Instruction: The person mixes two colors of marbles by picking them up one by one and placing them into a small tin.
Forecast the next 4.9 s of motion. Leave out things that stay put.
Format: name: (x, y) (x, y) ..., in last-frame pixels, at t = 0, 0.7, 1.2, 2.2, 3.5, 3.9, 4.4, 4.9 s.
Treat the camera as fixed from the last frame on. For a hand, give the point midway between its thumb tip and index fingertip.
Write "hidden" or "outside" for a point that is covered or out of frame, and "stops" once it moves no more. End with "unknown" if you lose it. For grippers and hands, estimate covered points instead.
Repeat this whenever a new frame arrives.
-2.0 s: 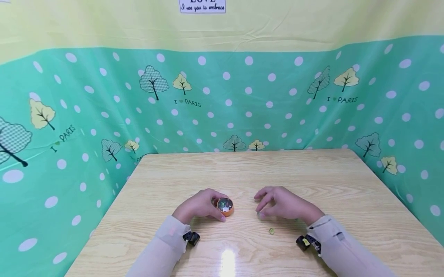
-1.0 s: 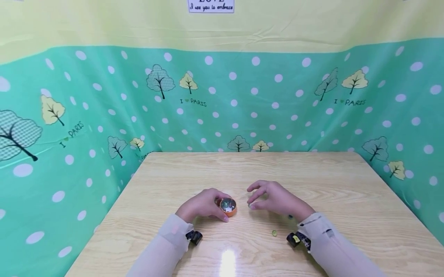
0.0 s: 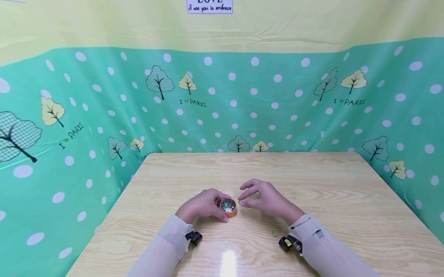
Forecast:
right hand: (238, 204) (233, 208) (233, 209) (236, 210) (255, 221) (261, 227) (266, 233) (270, 235)

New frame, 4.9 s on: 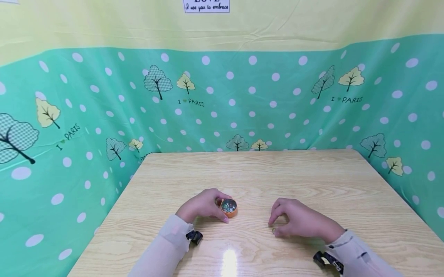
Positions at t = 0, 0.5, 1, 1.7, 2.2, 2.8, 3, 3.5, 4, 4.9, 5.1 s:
yellow-green marble: (274, 230) (274, 230) (274, 230) (266, 226) (254, 221) (243, 212) (239, 207) (231, 207) hidden hidden hidden
right hand: (270, 233) (272, 235) (272, 236) (264, 230) (252, 224) (241, 214) (237, 209) (229, 209) (231, 211) (244, 211) (249, 214)

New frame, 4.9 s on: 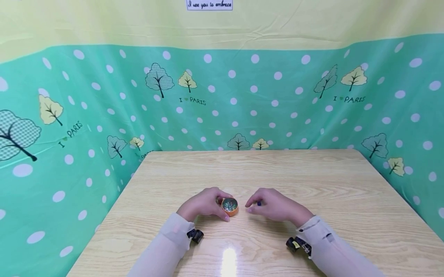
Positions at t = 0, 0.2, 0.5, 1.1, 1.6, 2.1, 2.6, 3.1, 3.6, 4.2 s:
dark blue marble: (259, 204) (260, 205) (265, 207) (272, 206) (275, 205) (274, 205) (268, 206) (264, 206) (256, 205) (246, 205)
right hand: (245, 211) (250, 213) (258, 216) (267, 213) (272, 209) (272, 209) (266, 210) (262, 210) (254, 209) (244, 208)

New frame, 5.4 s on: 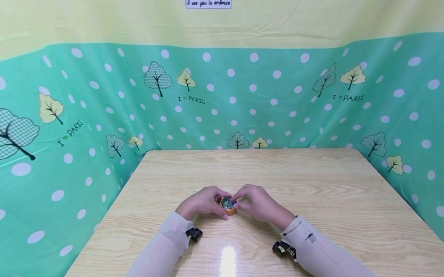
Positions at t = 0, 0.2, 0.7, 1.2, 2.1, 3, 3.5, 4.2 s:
green glass marble: hidden hidden hidden hidden (298, 217) (274, 209) (261, 205) (232, 202)
right hand: (231, 206) (231, 205) (234, 206) (246, 210) (284, 211) (273, 222) (257, 210) (230, 205)

